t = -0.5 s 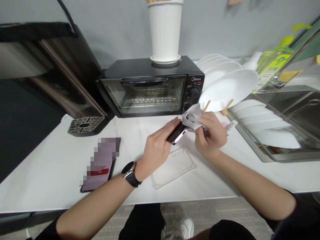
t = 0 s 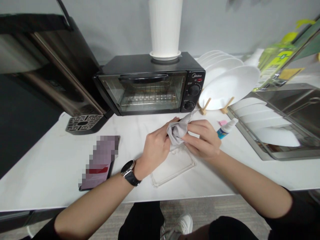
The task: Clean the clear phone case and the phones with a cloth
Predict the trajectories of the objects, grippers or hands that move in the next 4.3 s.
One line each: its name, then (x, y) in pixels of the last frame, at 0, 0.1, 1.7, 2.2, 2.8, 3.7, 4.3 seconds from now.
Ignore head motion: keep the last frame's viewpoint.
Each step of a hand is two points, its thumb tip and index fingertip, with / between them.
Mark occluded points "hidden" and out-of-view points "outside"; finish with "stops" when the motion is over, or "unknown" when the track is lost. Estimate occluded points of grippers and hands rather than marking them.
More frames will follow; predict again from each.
grey cleaning cloth: (178, 131) (182, 124) (173, 133) (177, 125) (177, 123) (173, 129) (171, 135)
left hand: (169, 134)/(179, 121) (169, 133)/(178, 120) (170, 135)/(173, 141) (168, 134)/(172, 139) (169, 135)/(173, 139) (169, 135)/(173, 141) (171, 137)/(173, 141)
right hand: (185, 138)/(177, 135) (188, 134)/(180, 129) (181, 139)/(174, 135) (186, 133)/(180, 125) (188, 130)/(182, 126) (184, 133)/(177, 131) (178, 142)/(171, 143)

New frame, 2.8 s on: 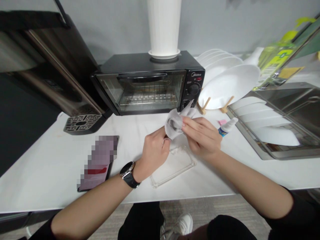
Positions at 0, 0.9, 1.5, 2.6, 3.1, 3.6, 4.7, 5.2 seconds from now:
grey cleaning cloth: (177, 123) (172, 129) (170, 135) (171, 133) (178, 118) (169, 135) (166, 136) (176, 118)
right hand: (188, 129)/(181, 125) (183, 133)/(176, 130) (177, 142)/(169, 143) (183, 140)/(174, 136) (189, 127)/(182, 123) (182, 140)/(170, 138) (176, 142)/(165, 146) (189, 125)/(181, 117)

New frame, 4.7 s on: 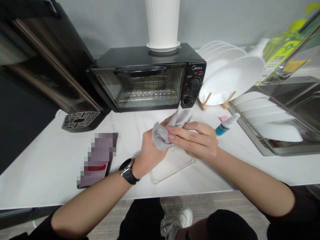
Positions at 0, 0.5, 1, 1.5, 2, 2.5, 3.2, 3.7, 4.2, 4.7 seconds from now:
lilac smartphone: hidden (173, 128) (173, 128) (173, 128) (176, 115) (174, 117) (172, 123) (173, 125) (171, 126) (169, 126)
grey cleaning cloth: (166, 133) (176, 114) (174, 117) (184, 119) (197, 112) (197, 106) (190, 108) (187, 110) (178, 117) (172, 121)
left hand: (170, 133)/(169, 137) (167, 129)/(172, 131) unknown
right hand: (175, 139)/(164, 143) (189, 121)/(181, 112) (182, 124)/(178, 119) (178, 125)/(179, 118) (196, 101)/(191, 108) (197, 99)/(193, 109) (183, 108)/(183, 102) (186, 111)/(177, 106) (183, 121)/(171, 106) (176, 124)/(165, 112)

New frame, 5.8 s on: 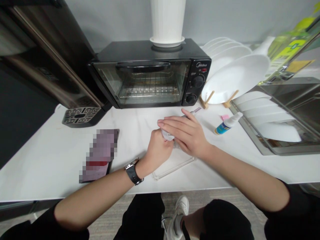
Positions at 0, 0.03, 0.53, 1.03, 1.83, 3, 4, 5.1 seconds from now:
lilac smartphone: (180, 122) (181, 122) (178, 123) (183, 124) (173, 129) hidden (179, 119) (174, 125)
grey cleaning cloth: (167, 134) (167, 135) (188, 110) (166, 136) (175, 127) (166, 136) (164, 130) (183, 117)
left hand: (172, 136)/(172, 140) (171, 137)/(172, 140) (178, 127)/(180, 116) (170, 137)/(173, 139) (172, 131)/(175, 134) unknown
right hand: (172, 134)/(157, 124) (172, 136)/(156, 126) (193, 112)/(180, 102) (172, 138)/(156, 129) (179, 129)/(164, 116) (172, 139)/(155, 130) (169, 142)/(158, 120) (181, 122)/(174, 102)

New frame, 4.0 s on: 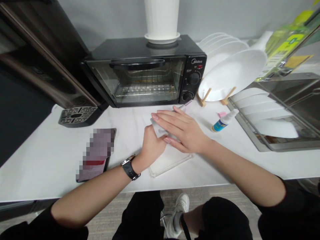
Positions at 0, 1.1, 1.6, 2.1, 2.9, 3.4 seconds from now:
lilac smartphone: (175, 117) (170, 123) (166, 127) (172, 124) (165, 130) (165, 116)
grey cleaning cloth: (159, 128) (179, 115) (170, 129) (180, 117) (169, 128) (181, 112)
left hand: (167, 131)/(167, 135) (169, 126)/(174, 122) (169, 129)/(169, 134) (172, 125)/(176, 122) (173, 129)/(170, 134) (171, 115)/(160, 118)
right hand: (165, 140)/(152, 118) (177, 120)/(170, 100) (168, 133)/(158, 111) (180, 115)/(170, 105) (170, 133)/(159, 112) (182, 109)/(177, 115)

